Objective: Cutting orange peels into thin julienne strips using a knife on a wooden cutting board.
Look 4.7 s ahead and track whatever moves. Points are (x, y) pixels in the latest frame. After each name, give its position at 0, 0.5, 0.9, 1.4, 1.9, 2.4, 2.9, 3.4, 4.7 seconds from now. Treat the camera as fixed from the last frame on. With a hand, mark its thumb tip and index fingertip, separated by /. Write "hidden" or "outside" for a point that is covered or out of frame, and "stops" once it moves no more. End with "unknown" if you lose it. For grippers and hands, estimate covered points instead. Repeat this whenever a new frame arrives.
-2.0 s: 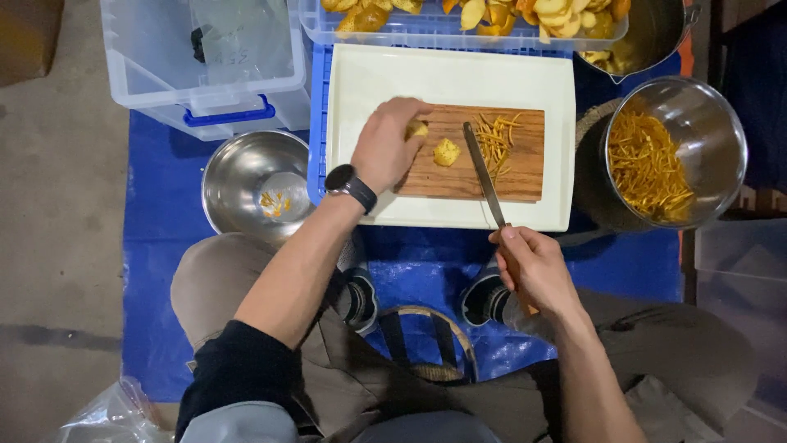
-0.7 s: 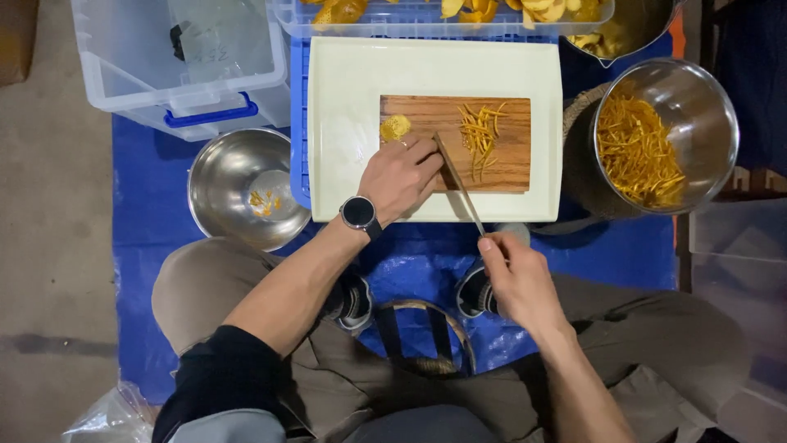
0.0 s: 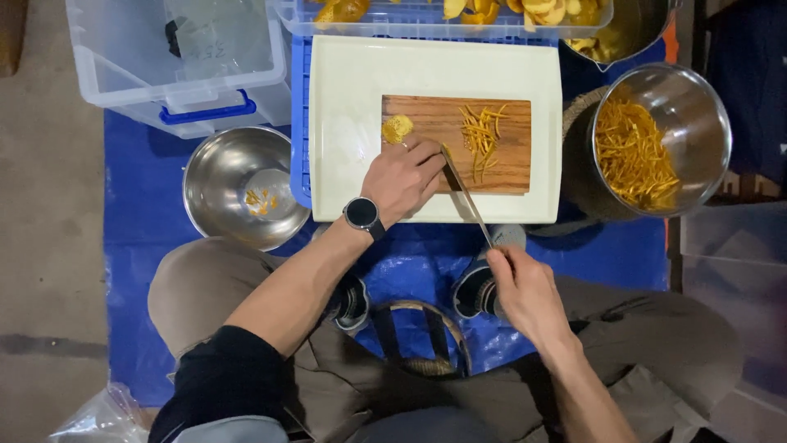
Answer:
knife with wooden handle: (483, 229) (480, 227) (476, 217) (469, 207) (477, 221) (487, 219) (489, 215) (484, 221) (478, 223)
small orange peel piece: (397, 128) (397, 128) (397, 128) (397, 128) (397, 128) (397, 128) (414, 140) (430, 152) hidden
left hand: (443, 166)/(442, 162) (445, 166)/(442, 162) (441, 162)/(441, 159) (443, 158)/(440, 160) (443, 159)/(440, 162) (445, 162)/(440, 160) (395, 131)/(393, 130) (428, 159)/(423, 138) (441, 165)/(439, 164)
right hand: (491, 251)/(488, 260) (488, 252)/(487, 271) (481, 237)/(484, 262) (479, 228)/(478, 242) (485, 240)/(487, 277) (495, 246)/(491, 267) (500, 236)/(486, 266) (489, 238)/(485, 278) (481, 240)/(479, 260)

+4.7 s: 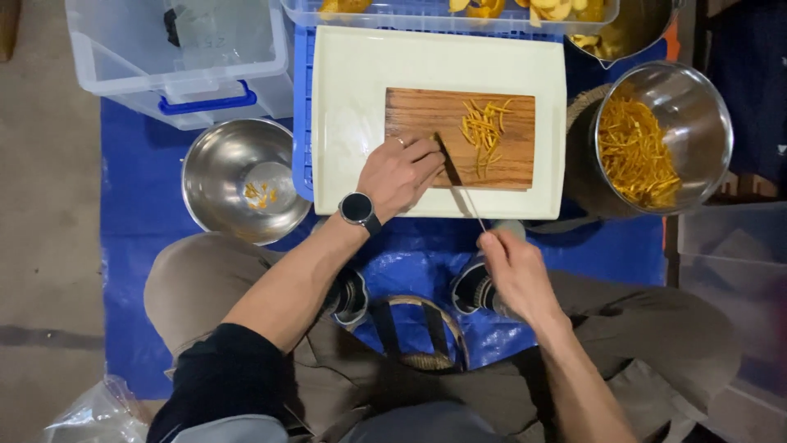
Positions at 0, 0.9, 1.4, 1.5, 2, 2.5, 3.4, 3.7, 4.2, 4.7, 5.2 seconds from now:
knife with wooden handle: (478, 219) (469, 202) (480, 217) (479, 213) (485, 211) (478, 215) (487, 212) (476, 210) (488, 210) (481, 220) (471, 200)
right hand: (482, 237)/(479, 257) (476, 222)/(477, 243) (490, 239)/(491, 276) (486, 231)/(491, 267) (496, 230)/(486, 262) (482, 234)/(482, 270) (499, 233)/(485, 257) (487, 229)/(482, 258) (499, 230)/(484, 258) (492, 243)/(491, 275) (478, 220)/(476, 239)

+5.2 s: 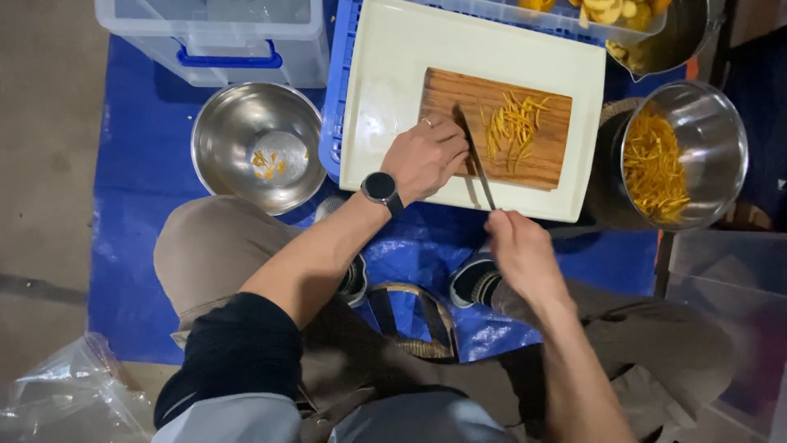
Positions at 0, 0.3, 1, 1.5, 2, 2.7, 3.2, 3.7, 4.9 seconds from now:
knife with wooden handle: (488, 196) (500, 211) (487, 200) (490, 211) (494, 210) (494, 212) (495, 221) (483, 202) (498, 206)
right hand: (495, 215)/(487, 235) (510, 237)/(496, 256) (493, 223)/(483, 241) (498, 234)/(488, 257) (505, 236)/(491, 261) (506, 235)/(491, 262) (507, 242)/(496, 276) (490, 225)/(481, 250) (506, 225)/(491, 249)

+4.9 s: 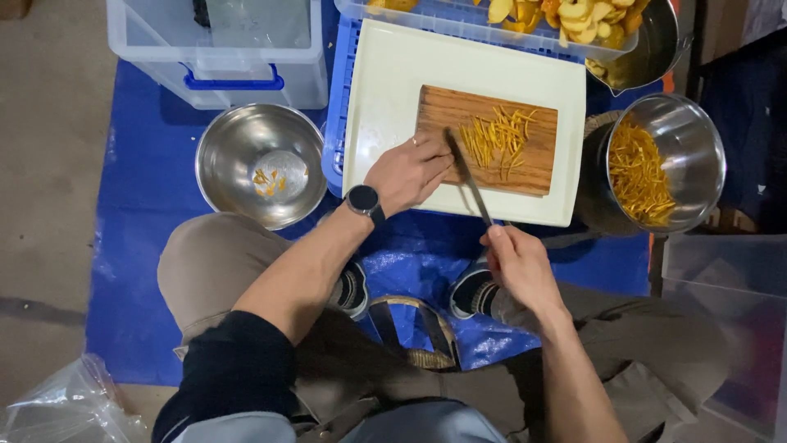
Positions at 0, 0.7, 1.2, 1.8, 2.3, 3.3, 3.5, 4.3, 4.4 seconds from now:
knife with wooden handle: (484, 213) (505, 214) (523, 209) (481, 203) (580, 213) (566, 213) (499, 213) (459, 217) (469, 218)
bunch of julienned peel strips: (497, 137) (485, 130) (484, 136) hidden hidden (631, 161) hidden hidden hidden
few loose peel strips: hidden hidden hidden hidden (556, 183) (556, 183) (556, 183) (543, 168) (559, 174)
left hand: (455, 168)/(452, 164) (473, 166)/(491, 153) (431, 121)/(447, 105) (480, 108)/(484, 82) (593, 109)/(623, 79) (427, 95)/(424, 87) (407, 115)/(396, 117) (418, 127)/(417, 121) (430, 128)/(430, 121)
right hand: (494, 231)/(481, 255) (502, 242)/(522, 239) (528, 236)/(525, 244) (494, 207)/(467, 223) (590, 220)/(552, 231) (572, 227)/(543, 239) (513, 224)/(489, 238) (474, 221)/(451, 243) (486, 223)/(461, 244)

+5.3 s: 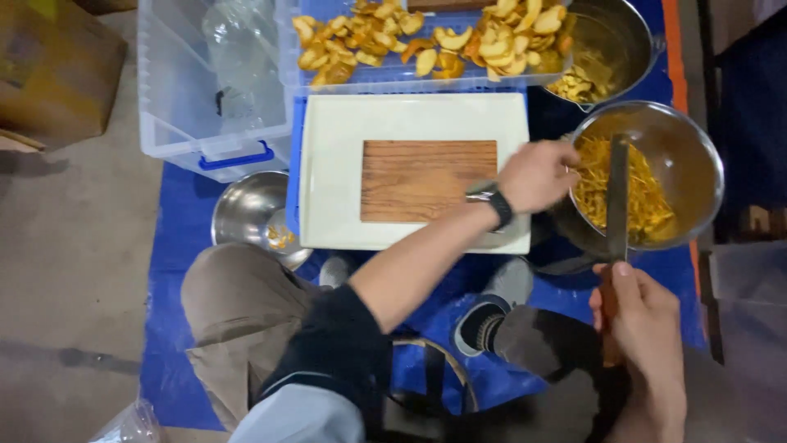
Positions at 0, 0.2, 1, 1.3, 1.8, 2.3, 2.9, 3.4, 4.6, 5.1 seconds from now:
knife with wooden handle: (617, 244) (547, 238) (530, 219) (529, 213) (516, 221) (529, 226) (526, 227) (527, 225) (491, 241) (489, 245)
handful of orange peels: (366, 33) (366, 33) (360, 40) (354, 40) (335, 166) (316, 147) stops
handful of orange peels: (325, 52) (325, 52) (325, 52) (325, 52) (325, 52) (325, 52) (318, 71) (320, 77) (352, 129) (353, 136)
left hand: (568, 176)/(572, 165) (435, 101)/(437, 87) (371, 58)/(378, 37) (373, 57)/(376, 35) (357, 164)/(362, 136) (342, 97)/(338, 16) (340, 88)/(340, 69) (332, 90)/(338, 74) (386, 157)/(391, 147) (395, 132)/(397, 134)
right hand: (620, 266)/(595, 276) (560, 263)/(551, 284) (540, 254)/(539, 259) (538, 250)/(534, 256) (525, 257)/(526, 261) (541, 269)/(546, 269) (539, 271)/(543, 272) (541, 271)/(545, 270) (501, 265)/(506, 268) (497, 269)/(506, 278)

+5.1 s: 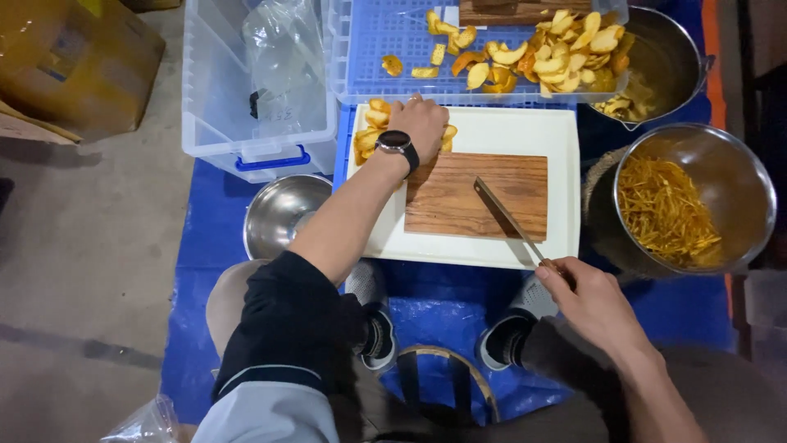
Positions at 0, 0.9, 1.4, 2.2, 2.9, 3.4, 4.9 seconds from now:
knife with wooden handle: (532, 247) (510, 266) (505, 263) (499, 269) (483, 254) (494, 265) (503, 269)
handful of orange peels: (412, 135) (409, 153) stops
left hand: (432, 129)/(434, 132) (466, 217)/(472, 211) (471, 223)/(470, 218) (475, 222)/(475, 216) (475, 221)/(473, 216) (473, 223)/(471, 219) (472, 221)/(467, 221)
right hand: (542, 272)/(547, 281) (515, 283)/(506, 302) (512, 284)/(511, 316) (511, 290)/(499, 323) (498, 287)/(493, 281) (503, 286)/(499, 308) (510, 287)/(502, 322)

